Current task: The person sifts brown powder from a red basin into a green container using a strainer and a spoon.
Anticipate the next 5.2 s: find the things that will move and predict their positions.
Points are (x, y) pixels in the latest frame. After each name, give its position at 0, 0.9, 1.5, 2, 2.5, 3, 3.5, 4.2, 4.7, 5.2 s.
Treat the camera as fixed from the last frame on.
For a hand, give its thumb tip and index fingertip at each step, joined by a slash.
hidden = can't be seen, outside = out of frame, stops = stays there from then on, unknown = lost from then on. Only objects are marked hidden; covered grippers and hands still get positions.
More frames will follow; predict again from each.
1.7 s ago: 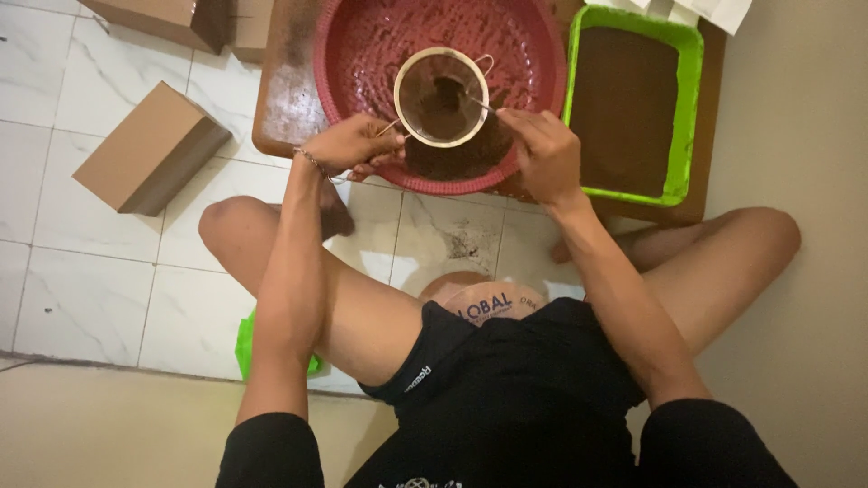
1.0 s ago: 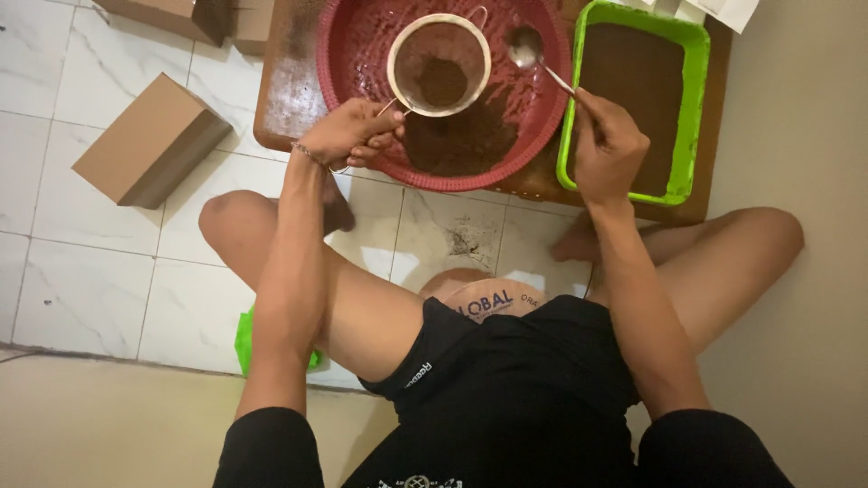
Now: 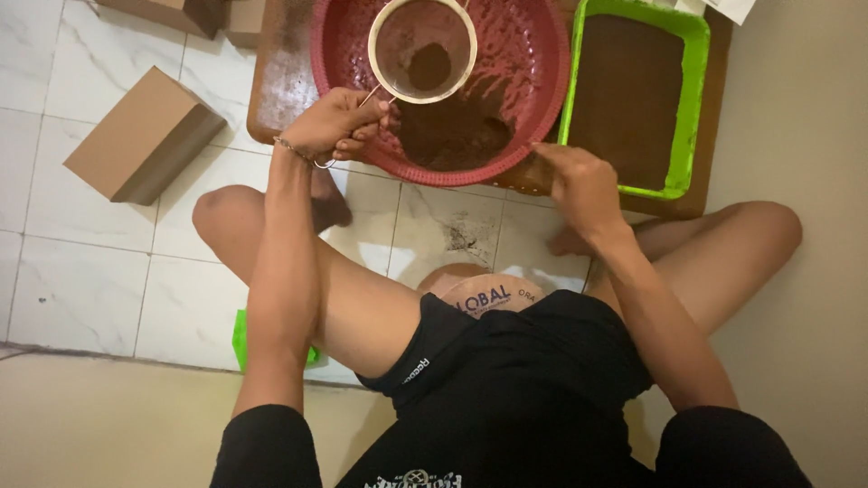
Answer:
metal spoon: (515, 141) (493, 138) (539, 97) (538, 87) (505, 144) (484, 112) (526, 80) (535, 93) (498, 135) (512, 141)
right hand: (566, 172)/(533, 146) (520, 140)/(503, 130) (580, 127)/(548, 101) (590, 111)/(554, 88) (556, 159)/(508, 146) (517, 123)/(499, 112) (573, 121)/(546, 94) (578, 139)/(551, 105) (535, 148)/(510, 134) (532, 134)/(513, 130)

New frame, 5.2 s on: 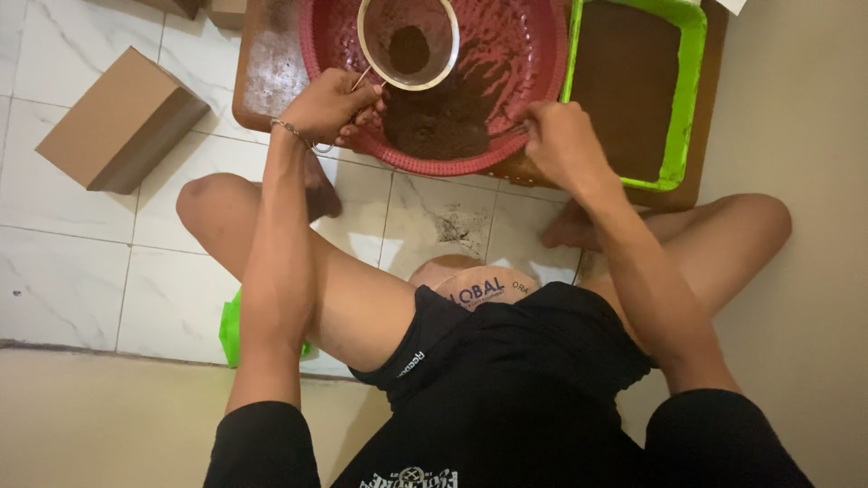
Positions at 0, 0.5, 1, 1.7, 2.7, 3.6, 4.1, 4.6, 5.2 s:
round mesh strainer with wire handle: (408, 37) (403, 33) (411, 24) outside (461, 53) (453, 75) (450, 84) (446, 83) (475, 63)
metal spoon: (510, 130) (490, 93) (505, 88) (508, 125) stops
left hand: (384, 86)/(376, 114) (382, 84)/(374, 115) (390, 83)/(387, 110) (446, 91)/(443, 86) (508, 130)/(503, 116) unknown
right hand: (531, 124)/(512, 119) (529, 104)/(505, 87) (545, 127)/(534, 105) (529, 169)/(540, 137) (515, 162)/(515, 128) (517, 162)/(508, 139) (516, 167)/(507, 144) (514, 165)/(504, 142) (553, 133)/(538, 114)

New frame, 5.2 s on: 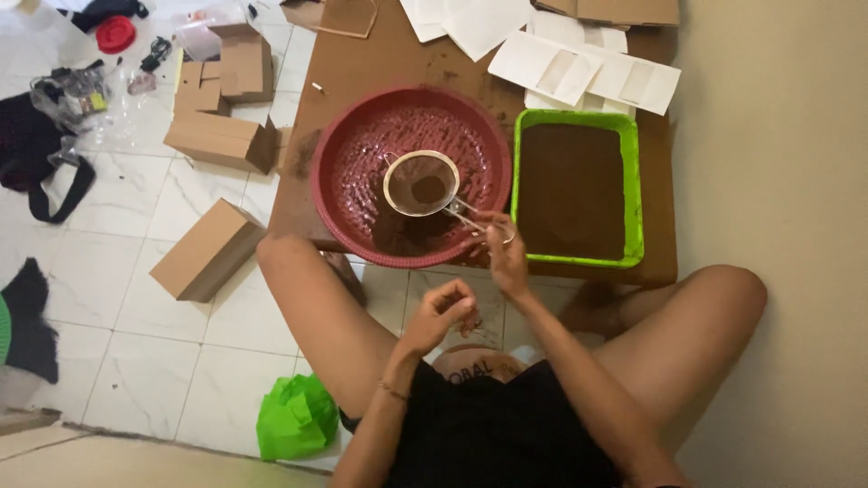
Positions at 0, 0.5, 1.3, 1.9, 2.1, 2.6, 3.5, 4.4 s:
round mesh strainer with wire handle: (422, 183) (451, 156) (582, 173) (590, 167) (587, 171) (593, 170) (591, 168) (588, 164)
left hand: (474, 301)/(477, 308) (515, 329)/(510, 328) (501, 277)/(499, 251) (507, 276)/(508, 244) (508, 276)/(509, 241) (510, 277)/(509, 242) (514, 272)/(511, 239) (514, 270)/(518, 224)
right hand: (491, 226)/(482, 212) (556, 180)/(535, 172) (718, 189)/(687, 186) (722, 192)/(690, 185) (723, 192)/(692, 185) (728, 192)/(696, 187) (728, 188)/(694, 183) (718, 185)/(686, 181)

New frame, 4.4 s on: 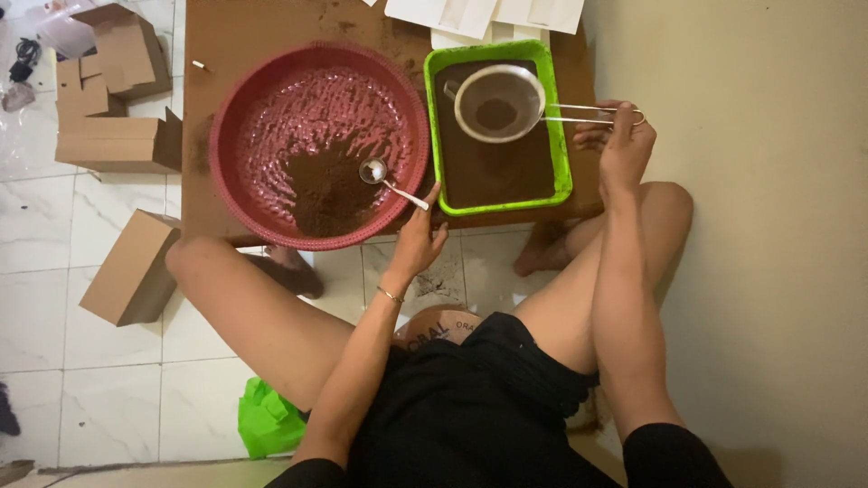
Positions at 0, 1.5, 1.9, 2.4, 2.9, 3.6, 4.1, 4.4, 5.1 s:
round mesh strainer with wire handle: (499, 103) (488, 115) (490, 125) (511, 133) (514, 147) (509, 145) stops
right hand: (628, 103)/(599, 104) (618, 104)/(589, 107) (622, 105)/(591, 110) (654, 105)/(618, 112) (649, 118)/(613, 126) (645, 115)/(610, 126) (640, 116)/(606, 125) stops

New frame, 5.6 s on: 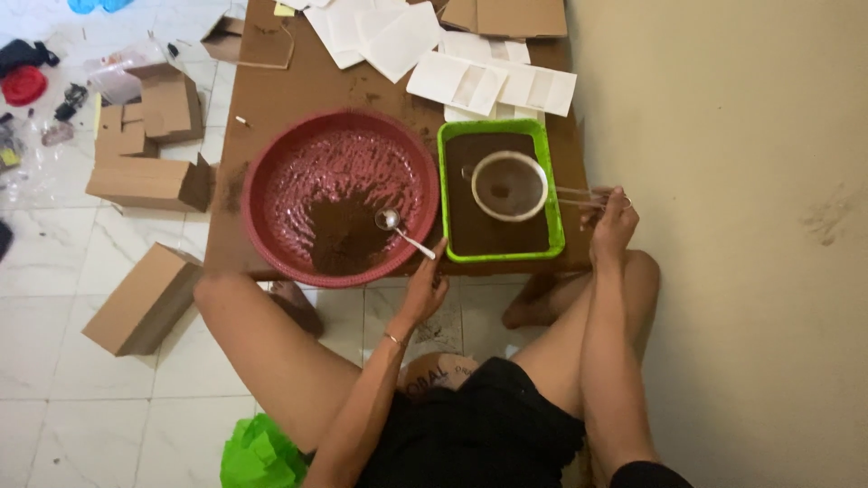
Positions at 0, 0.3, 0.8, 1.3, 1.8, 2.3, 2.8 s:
round mesh strainer with wire handle: (510, 186) (509, 187) (501, 183) (500, 194) (496, 191) (500, 168) (525, 137)
left hand: (445, 279)/(446, 237) (451, 279)/(449, 235) (454, 265)/(447, 231) (450, 274)/(445, 231) (447, 280)/(444, 234) (454, 282)/(445, 235) (483, 289)/(475, 276)
right hand: (622, 186)/(593, 195) (622, 187)/(594, 194) (609, 173)/(584, 182) (611, 183)/(584, 190) (604, 210)/(581, 210) (596, 218)/(576, 209) (601, 197)/(583, 187)

